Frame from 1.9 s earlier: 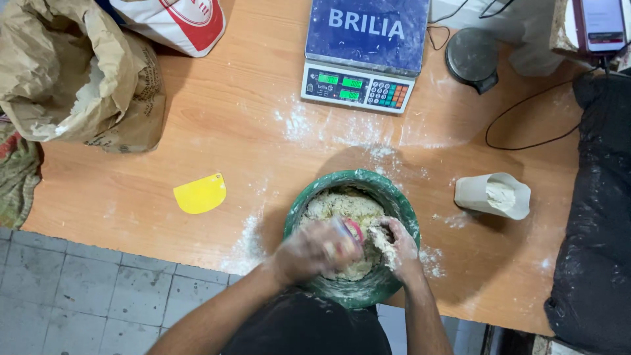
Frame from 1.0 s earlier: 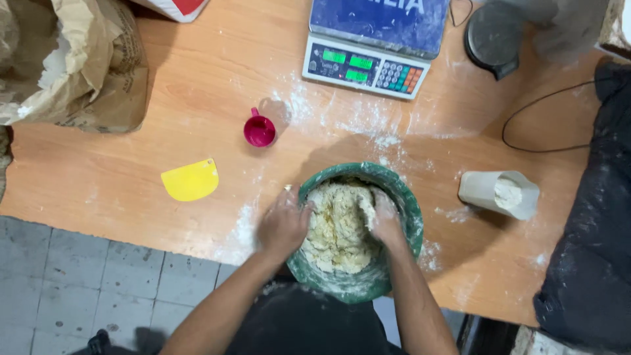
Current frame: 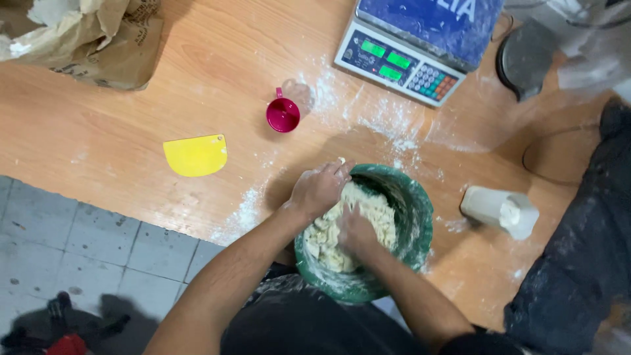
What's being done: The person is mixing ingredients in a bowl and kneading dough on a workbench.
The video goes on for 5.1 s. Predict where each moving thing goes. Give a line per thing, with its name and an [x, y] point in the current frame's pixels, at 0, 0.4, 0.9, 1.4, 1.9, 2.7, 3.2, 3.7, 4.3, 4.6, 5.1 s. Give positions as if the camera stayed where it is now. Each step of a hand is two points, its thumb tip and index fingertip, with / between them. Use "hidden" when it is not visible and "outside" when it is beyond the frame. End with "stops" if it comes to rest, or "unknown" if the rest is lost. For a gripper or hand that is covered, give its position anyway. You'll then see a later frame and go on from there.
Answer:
green plastic mixing bowl: [364, 234] [360, 241] [355, 243] [359, 250] [366, 230] [346, 254] [366, 233] [356, 242] [360, 236] [361, 223] [353, 240]
large lump of dough: [347, 227] [344, 235] [337, 237] [335, 244] [341, 221] [332, 243] [349, 220] [340, 237] [350, 233] [347, 216] [339, 230]
left hand: [347, 180]/[348, 164] [311, 217]/[301, 199] [326, 181]/[330, 167] [370, 190]/[367, 179] [325, 185]/[321, 166] [333, 184]/[325, 161] [328, 188]/[323, 167] [347, 183]/[350, 163] [310, 212]/[304, 184] [319, 180]/[327, 162] [334, 188]/[345, 166]
right hand: [342, 233]/[341, 213] [369, 226]/[367, 213] [342, 244]/[327, 218] [343, 255]/[345, 249] [347, 183]/[347, 174] [341, 259]/[337, 238] [334, 197]/[332, 179] [343, 234]/[345, 228] [365, 239]/[367, 211] [319, 215]/[321, 208] [346, 253]/[345, 241]

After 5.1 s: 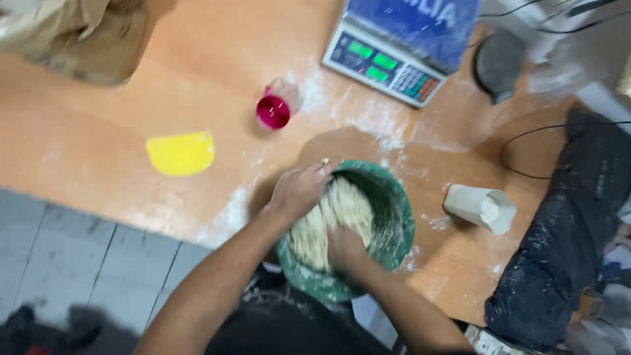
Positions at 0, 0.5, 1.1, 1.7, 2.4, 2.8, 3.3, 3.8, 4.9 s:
green plastic mixing bowl: [345, 231] [342, 229] [346, 246] [344, 234] [339, 232] [342, 226] [349, 227] [347, 209] [335, 232]
large lump of dough: [329, 222] [326, 217] [331, 261] [329, 226] [320, 242] [321, 216] [328, 217] [329, 209] [331, 260]
left hand: [327, 178]/[339, 157] [308, 190]/[313, 165] [320, 192]/[328, 170] [307, 208]/[296, 182] [318, 186]/[329, 173] [316, 161]/[315, 143] [302, 185]/[304, 163] [322, 166]/[327, 147] [314, 181]/[317, 159]
right hand: [333, 246]/[333, 235] [357, 223]/[364, 196] [342, 274]/[337, 248] [349, 224]/[347, 201] [334, 270]/[331, 249] [328, 220]/[327, 194] [299, 198]/[302, 189] [330, 229]/[328, 206] [344, 286]/[333, 257]

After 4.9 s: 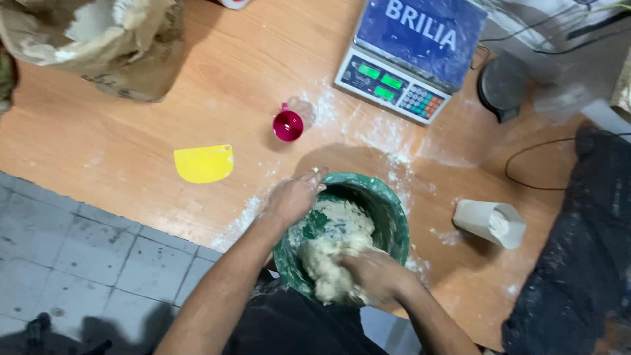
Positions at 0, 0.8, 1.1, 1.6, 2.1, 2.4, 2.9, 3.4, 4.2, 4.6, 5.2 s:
green plastic mixing bowl: [341, 239] [341, 240] [352, 232] [344, 237] [345, 221] [337, 241] [319, 239] [261, 237] [290, 259] [294, 256] [298, 255]
large lump of dough: [336, 266] [330, 235] [341, 231] [320, 251] [332, 219] [315, 256] [372, 260] [383, 208] [377, 205] stops
small clump of dough scraps: hidden hidden hidden hidden hidden hidden hidden [272, 199] [306, 216] [273, 239] [286, 221]
left hand: [323, 188]/[326, 167] [322, 185]/[324, 169] [320, 188]/[318, 171] [321, 180]/[323, 162] [324, 168]/[316, 163] [330, 178]/[324, 169] [300, 183]/[294, 174] [193, 219]/[191, 210] [235, 221]/[232, 211] [245, 218]/[239, 207] [258, 216]/[253, 209]
right hand: [347, 293]/[339, 264] [341, 246]/[348, 220] [353, 206]/[375, 202] [323, 261]/[316, 232] [338, 201]/[350, 185] [309, 199]/[304, 196] [355, 227]/[351, 214] [358, 247]/[366, 224] [293, 229]/[309, 204] [270, 261]/[265, 242] [282, 234]/[279, 230]

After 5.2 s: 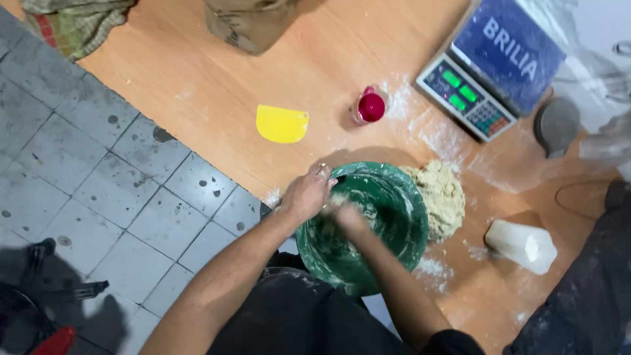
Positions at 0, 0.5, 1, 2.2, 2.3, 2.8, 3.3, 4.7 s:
green plastic mixing bowl: [361, 229] [366, 231] [365, 226] [374, 234] [375, 233] [372, 234] stops
small clump of dough scraps: [336, 205] [345, 198] [326, 216] [372, 216] [381, 207] [338, 247] [377, 219] [365, 251]
left hand: [333, 183]/[326, 177] [338, 181]/[331, 175] [338, 181]/[331, 172] [347, 187]/[339, 177] stops
right hand: [330, 216]/[326, 212] [342, 200]/[336, 200] [322, 232]/[324, 223] [373, 217]/[366, 220] [381, 208]/[368, 216] [354, 229]/[346, 233] [366, 239]/[361, 232] [361, 251]/[368, 239]

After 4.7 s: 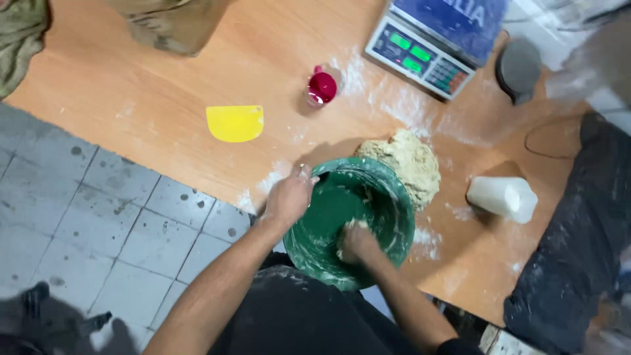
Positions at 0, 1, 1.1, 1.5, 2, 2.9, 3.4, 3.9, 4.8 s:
green plastic mixing bowl: [348, 223] [348, 222] [351, 219] [349, 217] [343, 220] [334, 214] [325, 190] [324, 202] [324, 202]
small clump of dough scraps: [351, 235] [307, 219] [325, 184] [314, 225] [301, 213] [366, 224] [415, 180] hidden hidden
left hand: [315, 175]/[306, 168] [319, 175]/[311, 166] [319, 175]/[310, 167] [319, 175]/[310, 168] [317, 178]/[310, 167] [296, 191]/[290, 180] [288, 178]/[282, 166] [428, 232]/[426, 202] [472, 174]/[464, 162]
right hand: [347, 236]/[351, 222] [309, 224]/[308, 212] [303, 199]/[309, 187] [313, 229]/[304, 214] [298, 212]/[300, 199] [370, 221]/[360, 215] [408, 199]/[410, 174] [480, 191]/[450, 167] [495, 212]/[479, 198]

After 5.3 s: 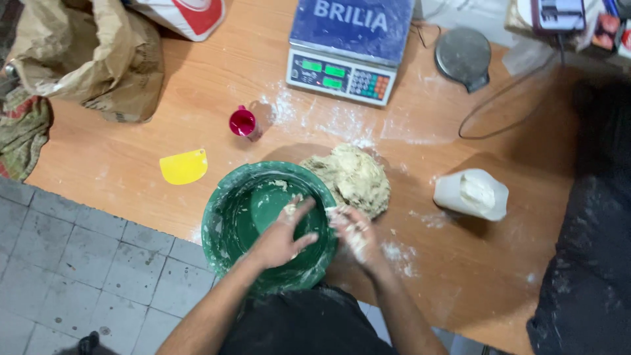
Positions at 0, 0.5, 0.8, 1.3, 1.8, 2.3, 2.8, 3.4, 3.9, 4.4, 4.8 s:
green plastic mixing bowl: [270, 228] [269, 224] [263, 225] [260, 238] [269, 241] [260, 246] [253, 247] [256, 249] [255, 242] stops
small clump of dough scraps: hidden hidden [294, 196] [281, 194] [285, 199] [270, 206] [275, 219] [239, 215] [274, 227] [287, 252] [281, 253]
left hand: [314, 234]/[314, 201] [272, 240]/[273, 213] [223, 180]/[214, 161] [214, 181]/[225, 174] [223, 184]/[235, 179] [216, 187]/[225, 187] [210, 191]/[215, 192] [214, 194]/[221, 193] [212, 192]/[217, 191] stops
right hand: [343, 221]/[341, 209] [281, 199]/[290, 190] [265, 193]/[288, 182] [282, 186]/[279, 185] [275, 194]/[273, 190] [247, 210]/[255, 202] [260, 241]/[267, 231] [229, 218]/[235, 203] [267, 238]/[272, 231] [281, 263]/[289, 256] [281, 265]/[279, 254]

